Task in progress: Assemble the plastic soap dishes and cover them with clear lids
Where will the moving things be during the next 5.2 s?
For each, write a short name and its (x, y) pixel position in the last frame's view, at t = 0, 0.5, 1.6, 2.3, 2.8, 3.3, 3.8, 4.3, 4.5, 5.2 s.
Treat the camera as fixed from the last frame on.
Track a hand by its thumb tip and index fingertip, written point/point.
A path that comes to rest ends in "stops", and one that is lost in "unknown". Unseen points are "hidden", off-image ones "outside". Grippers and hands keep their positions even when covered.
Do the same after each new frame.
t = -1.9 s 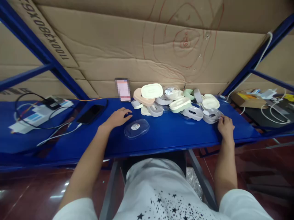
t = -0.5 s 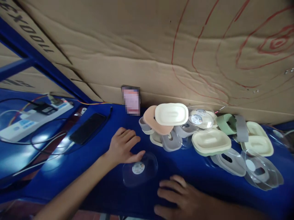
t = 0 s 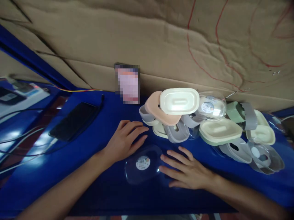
clear lid with sticker: (144, 164) (161, 168) (163, 170) (148, 157) (148, 157) (148, 157) (143, 149) (179, 172) (179, 172) (140, 156)
pink slotted soap dish: (160, 109) (160, 109) (174, 148) (211, 172) (195, 184) (187, 181) (175, 169) (178, 173) (179, 173) (140, 158)
cream soap dish tray: (179, 101) (179, 101) (177, 121) (175, 153) (183, 206) (173, 190) hidden hidden hidden hidden
left hand: (144, 135)/(148, 131) (140, 140)/(143, 138) (156, 175)/(162, 152) (156, 166)/(163, 149) (169, 196)/(166, 191) (167, 190)/(162, 192) (144, 166)/(149, 136) (172, 189)/(184, 168) (171, 186)/(186, 171) (132, 174)/(145, 170)
right hand: (167, 185)/(160, 169) (181, 168)/(175, 166) (186, 164)/(182, 160) (209, 187)/(207, 180) (193, 199)/(190, 195) (181, 199)/(182, 185) (177, 193)/(174, 175) (179, 186)/(190, 170) (182, 190)/(188, 176) (149, 172)/(140, 156)

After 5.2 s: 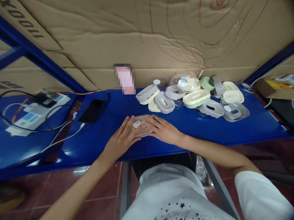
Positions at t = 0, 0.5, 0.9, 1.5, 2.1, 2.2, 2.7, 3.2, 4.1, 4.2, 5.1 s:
clear lid with sticker: (142, 125) (116, 116) (112, 116) stops
pink slotted soap dish: (142, 126) (116, 117) (114, 118) stops
grey slotted soap dish: (164, 102) (166, 105) (181, 125) (178, 123) (170, 136) (169, 137) (170, 135) (163, 135) (171, 136) (170, 137) (157, 141)
cream soap dish tray: (153, 106) (153, 106) (171, 136) (165, 146) (165, 146) (165, 146) (157, 138) hidden hidden hidden hidden
grey slotted soap dish: (147, 94) (147, 94) (150, 96) (136, 131) (159, 125) (159, 123) (134, 125) (137, 123) stops
clear lid with sticker: (184, 82) (184, 82) (184, 82) (184, 82) (184, 82) (184, 82) (184, 82) (184, 82) (173, 131) (171, 134) (156, 139)
left hand: (138, 137)/(144, 124) (126, 128)/(127, 112) (150, 102)/(150, 98) (137, 144)/(138, 137) (157, 140)/(160, 131) (158, 140)/(161, 130) (138, 137)/(140, 125) (158, 147)/(160, 134) (163, 148)/(158, 127) (163, 149)/(159, 127) (154, 153)/(149, 136)
right hand: (150, 134)/(141, 121) (166, 121)/(166, 110) (186, 138)/(185, 131) (187, 135)/(182, 128) (176, 145)/(170, 138) (175, 143)/(169, 139) (172, 148)/(166, 139) (173, 142)/(165, 135) (178, 122)/(170, 117) (174, 129)/(166, 123) (169, 124)/(159, 117)

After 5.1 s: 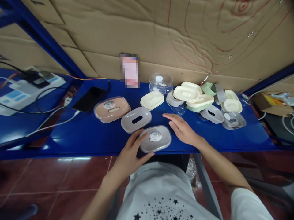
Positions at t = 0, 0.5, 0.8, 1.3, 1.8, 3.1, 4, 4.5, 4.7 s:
grey slotted soap dish: (155, 140) (122, 145) (117, 134) (117, 134) (117, 134) (117, 134) (113, 133) (93, 132) (93, 132)
grey slotted soap dish: (136, 120) (153, 119) (160, 127) (164, 136) (160, 116) (160, 131) (155, 126) (138, 117) (138, 117)
cream soap dish tray: (152, 100) (152, 100) (152, 101) (160, 117) hidden hidden hidden hidden hidden
clear lid with sticker: (155, 137) (121, 144) (116, 132) (116, 132) (116, 132) (116, 132) (112, 131) (92, 130) (92, 130)
clear lid with sticker: (160, 85) (160, 85) (160, 85) (160, 85) (160, 85) (159, 90) (155, 124) (138, 115) (138, 115)
clear lid with sticker: hidden (158, 92) (158, 92) (158, 92) (158, 92) (158, 92) (158, 92) (158, 92) (152, 102)
left hand: (151, 151)/(149, 133) (119, 157)/(109, 141) (123, 147)/(111, 137) (158, 146)/(162, 142) (159, 126)/(160, 122) (154, 142)/(155, 137) (135, 140)/(134, 132) (123, 147)/(124, 142) (147, 147)/(151, 142)
right hand: (170, 125)/(161, 115) (162, 128)/(159, 124) (168, 110)/(157, 106) (177, 127)/(168, 118) (171, 127)/(167, 119) (163, 95)/(163, 84) (163, 135)/(157, 125) (156, 102)/(155, 99) (162, 111)/(160, 110)

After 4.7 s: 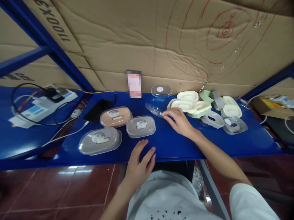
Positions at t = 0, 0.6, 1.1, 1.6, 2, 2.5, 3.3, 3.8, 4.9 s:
clear lid with sticker: (155, 111) (160, 146) (156, 146) (154, 144) stops
clear lid with sticker: (170, 126) (170, 126) (170, 126) (170, 126) (170, 126) (170, 126) (170, 126) (169, 125) (177, 145)
grey slotted soap dish: (172, 105) (173, 110) (177, 120) (195, 133) (199, 133) (198, 140) (177, 148) stops
cream soap dish tray: (183, 106) (183, 106) (183, 106) (183, 106) (167, 106) (188, 150) hidden hidden hidden
left hand: (151, 154)/(155, 148) (160, 156)/(159, 139) (155, 155)/(157, 141) (172, 131)/(177, 122) (168, 113)/(167, 110) (176, 160)/(181, 158) (172, 162)/(175, 149) (170, 161)/(172, 152) (169, 158)/(170, 142)
right hand: (164, 118)/(161, 118) (173, 122)/(171, 113) (188, 132)/(184, 121) (202, 150)/(202, 140) (204, 147)/(204, 139) (209, 156)/(208, 148) (189, 162)/(182, 154) (181, 136)/(174, 128) (184, 160)/(178, 148)

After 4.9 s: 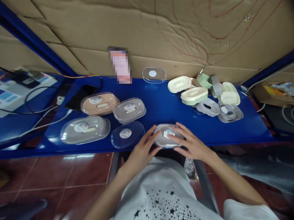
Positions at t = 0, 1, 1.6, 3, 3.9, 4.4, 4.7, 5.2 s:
clear lid with sticker: (128, 134) (144, 141) (139, 132) (133, 131) (133, 130) (163, 131) (165, 132) (153, 129)
clear lid with sticker: (168, 134) (156, 97) stops
grey slotted soap dish: (168, 137) (156, 99) stops
cream soap dish tray: (179, 84) (180, 81) (177, 103) hidden hidden hidden hidden hidden
grey slotted soap dish: (208, 107) (208, 107) (208, 107) (171, 130) (165, 133) (165, 133) (165, 134) (153, 131)
left hand: (160, 146)/(160, 131) (145, 152)/(151, 144) (141, 142)/(143, 132) (161, 142)/(163, 135) (143, 142)/(144, 130) (154, 142)/(160, 131) (160, 145)/(167, 136) (149, 142)/(155, 132)
right hand: (175, 148)/(168, 137) (166, 82)/(166, 70) (173, 115)/(172, 112) (176, 143)/(167, 137) (177, 86)/(176, 77) (176, 136)/(176, 117) (174, 144)/(170, 132) (172, 139)/(170, 125)

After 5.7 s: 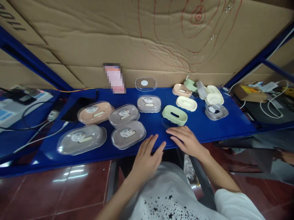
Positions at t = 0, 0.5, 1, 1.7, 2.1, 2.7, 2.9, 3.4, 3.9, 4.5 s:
green slotted soap dish: (175, 115) (187, 116) (181, 115) (181, 115) (183, 113) (184, 111) (178, 118) (177, 120) (179, 118) (182, 122)
cream soap dish tray: (187, 103) (187, 103) (187, 102) (196, 110) (195, 107) hidden hidden hidden hidden hidden
clear lid with sticker: (171, 124) (170, 129) (161, 128) (160, 125) (159, 127) (159, 130) (160, 131) (179, 116) (180, 115) (183, 120)
left hand: (158, 152)/(164, 142) (165, 141)/(165, 140) (153, 136)/(149, 125) (162, 143)/(150, 125) (160, 146)/(149, 129) (160, 144)/(152, 134) (157, 142)/(150, 136) (175, 117)/(172, 107) (178, 122)/(174, 110) (179, 128)/(179, 114)
right hand: (173, 136)/(166, 129) (192, 126)/(188, 120) (191, 113)/(187, 105) (199, 121)/(198, 113) (187, 122)/(185, 117) (186, 120)/(183, 116) (183, 129)/(177, 123) (184, 125)/(181, 118) (184, 125)/(185, 113) (186, 132)/(189, 117)

